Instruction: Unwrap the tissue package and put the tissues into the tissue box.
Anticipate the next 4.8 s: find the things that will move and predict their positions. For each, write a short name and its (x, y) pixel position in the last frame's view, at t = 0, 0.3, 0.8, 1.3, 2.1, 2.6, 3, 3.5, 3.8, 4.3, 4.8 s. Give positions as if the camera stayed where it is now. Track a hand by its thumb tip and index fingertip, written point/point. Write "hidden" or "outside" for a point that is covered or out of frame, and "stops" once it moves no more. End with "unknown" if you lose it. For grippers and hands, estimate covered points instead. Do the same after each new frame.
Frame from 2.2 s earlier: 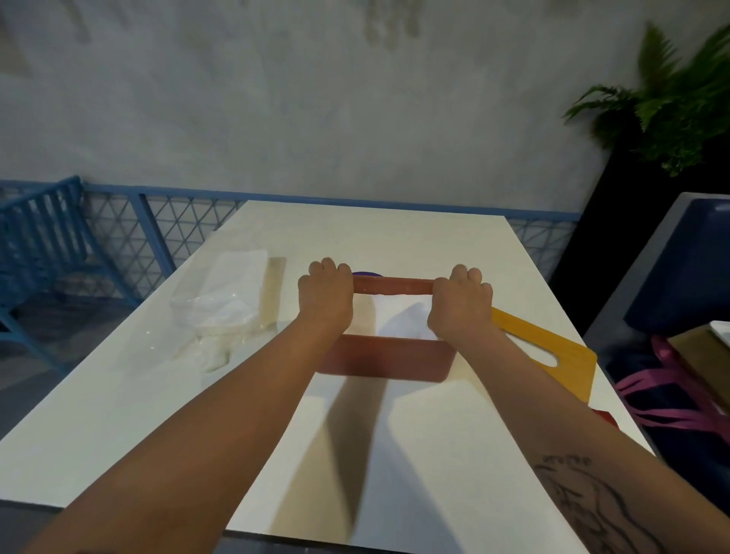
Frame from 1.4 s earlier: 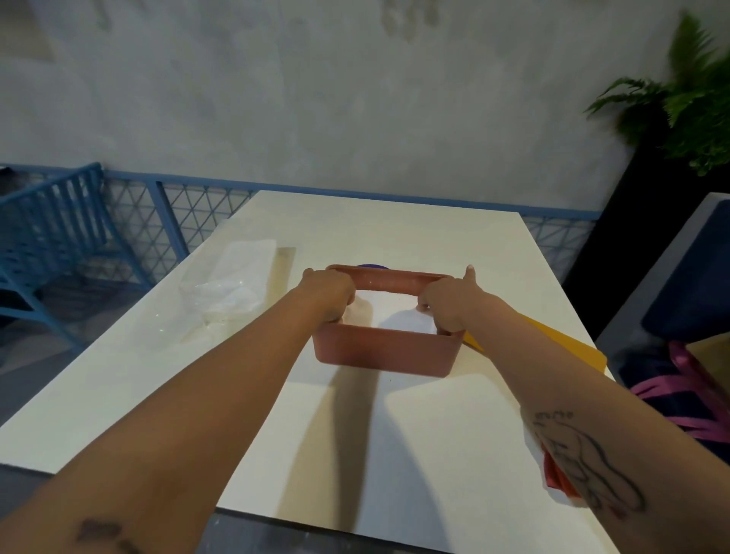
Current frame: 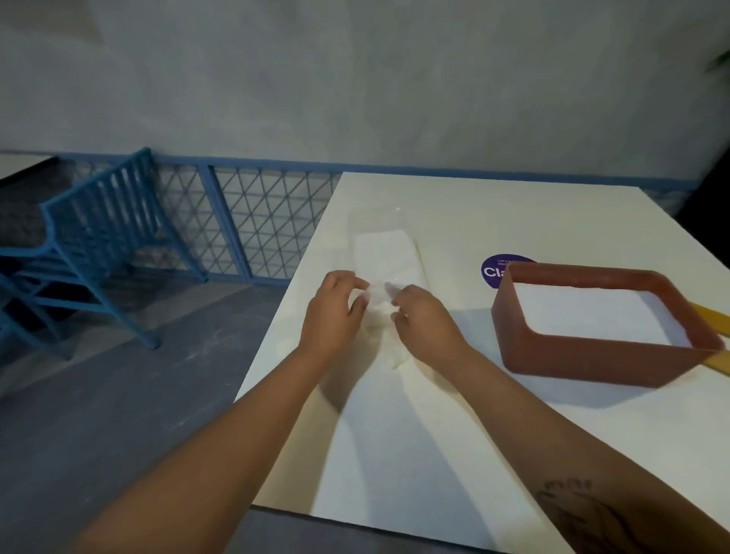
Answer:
stack of white tissues: hidden hidden hidden hidden (379, 287) (380, 313) (429, 332) (627, 417) (635, 443) (615, 459) (632, 475)
clear plastic tissue package: (386, 272) (382, 271) (383, 270) (382, 272) (384, 277) (381, 266) (380, 295) stops
left hand: (361, 294)/(364, 282) (363, 291)/(361, 272) (361, 312)/(347, 276) (366, 323)/(347, 273) (364, 324)/(350, 275) (369, 307)/(357, 271) (369, 320)/(338, 289) (552, 372)/(529, 337) (559, 375)/(539, 369) (542, 402)/(520, 379) (498, 468)/(524, 426)
right hand: (400, 309)/(387, 284) (387, 312)/(391, 306) (388, 324)/(385, 317) (379, 334)/(373, 318) (404, 333)/(387, 321) (404, 349)/(390, 335) (524, 359)/(507, 335) (723, 385)/(701, 351) (704, 415)/(691, 402) (692, 441)/(687, 407) outside

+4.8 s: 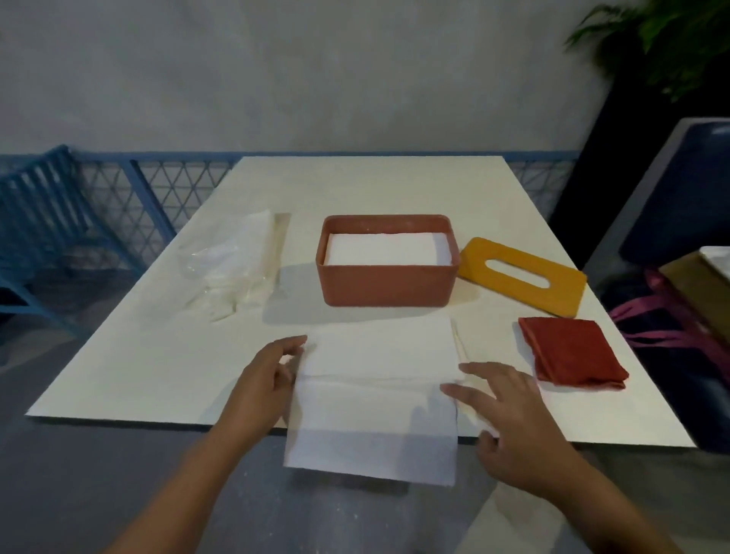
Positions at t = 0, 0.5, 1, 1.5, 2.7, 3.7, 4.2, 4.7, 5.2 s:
stack of white tissues: (379, 366) (377, 379) (389, 347) (387, 370) (399, 324) (386, 363) (393, 359) (394, 353) (386, 351)
left hand: (285, 374)/(305, 339) (298, 398)/(319, 384) (326, 340)/(308, 360) (338, 352)/(311, 334) (355, 326)/(338, 291) (301, 337)/(316, 324) (315, 331)/(322, 321) (345, 362)/(330, 343) (352, 355)/(348, 330)
right hand: (483, 449)/(444, 389) (445, 436)/(437, 423) (445, 316)/(454, 336) (431, 354)/(459, 336) (431, 331)/(457, 289) (363, 403)/(359, 392) (373, 408)/(364, 395) (354, 362)/(370, 308) (367, 356)/(373, 307)

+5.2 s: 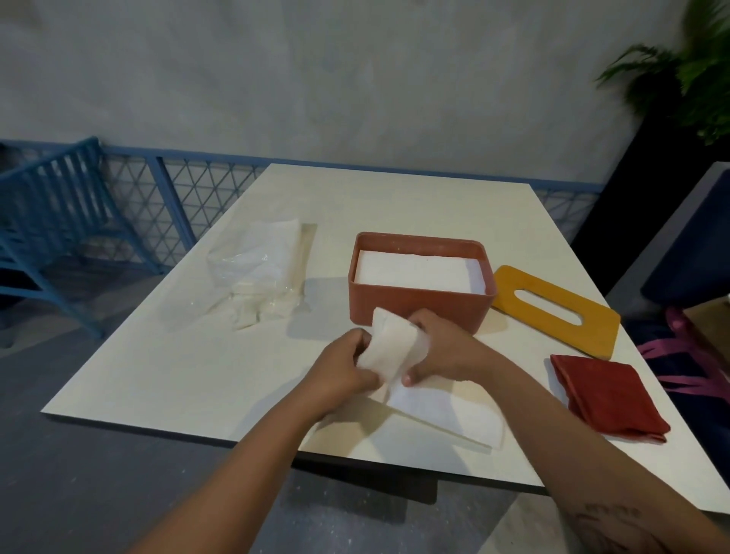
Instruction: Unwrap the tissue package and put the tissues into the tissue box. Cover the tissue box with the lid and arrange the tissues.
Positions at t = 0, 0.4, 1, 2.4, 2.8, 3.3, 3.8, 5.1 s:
stack of white tissues: (416, 377) (413, 307) (427, 337) (420, 359) (435, 283) (433, 262) (423, 269) (423, 268)
left hand: (381, 377)/(378, 351) (406, 301)/(398, 278) (425, 309)/(399, 279) (368, 355)/(361, 328) (365, 264)/(359, 250) (375, 244)/(375, 211) (368, 251)/(369, 239) (515, 227)/(509, 215)
right hand: (396, 380)/(403, 329) (411, 313)/(425, 265) (442, 316)/(455, 273) (461, 371)/(472, 339) (486, 281)/(500, 281) (479, 248)/(495, 237) (471, 259)/(476, 251) (556, 261)/(554, 252)

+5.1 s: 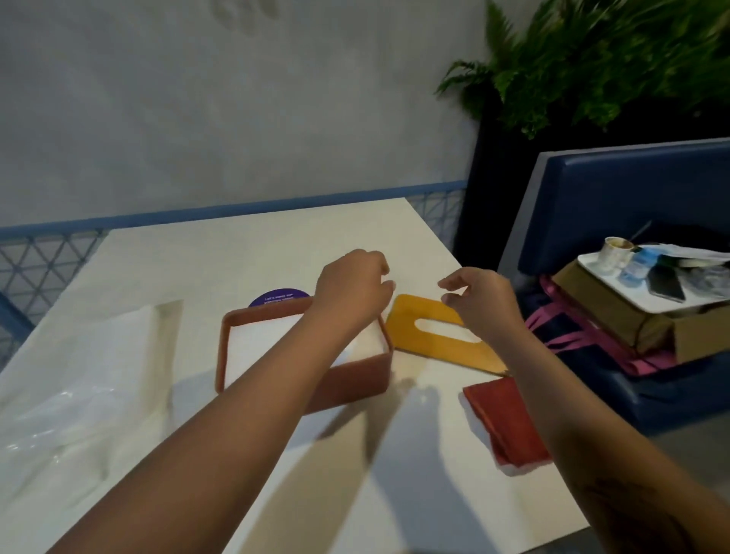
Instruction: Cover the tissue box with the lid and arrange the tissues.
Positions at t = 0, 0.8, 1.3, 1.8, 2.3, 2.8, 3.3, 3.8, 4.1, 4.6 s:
yellow slotted tissue box lid: (445, 331) (450, 334) (463, 316) (402, 273) (317, 305) (313, 320) (310, 325) (311, 328) stops
left hand: (394, 274)/(386, 259) (417, 310)/(404, 298) (424, 294)/(413, 273) (357, 264)/(335, 262) (232, 302)/(218, 300) (225, 330)/(239, 327) (219, 320)/(227, 316) (244, 316)/(232, 320) (271, 324)/(243, 324) (267, 324)/(244, 324)
right hand: (442, 293)/(439, 285) (478, 324)/(497, 320) (488, 314)/(507, 299) (432, 254)/(443, 235) (336, 276)/(354, 255) (328, 292)/(347, 262) (333, 297)/(345, 264) (334, 303)/(345, 267) (333, 303)/(347, 273) (306, 318)/(302, 316)

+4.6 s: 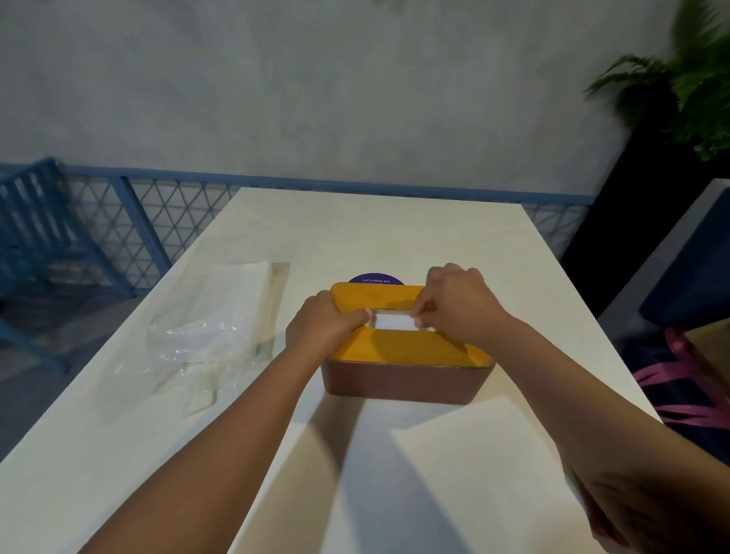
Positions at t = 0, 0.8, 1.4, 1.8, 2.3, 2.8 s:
left hand: (370, 307)/(347, 300) (369, 306)/(343, 296) (366, 306)/(345, 297) (369, 306)/(343, 300) (365, 296)/(341, 302) (364, 298)/(331, 285)
right hand: (410, 311)/(405, 307) (401, 316)/(401, 325) (398, 320)/(395, 328) (403, 316)/(404, 319) (411, 298)/(415, 303) (415, 288)/(416, 292)

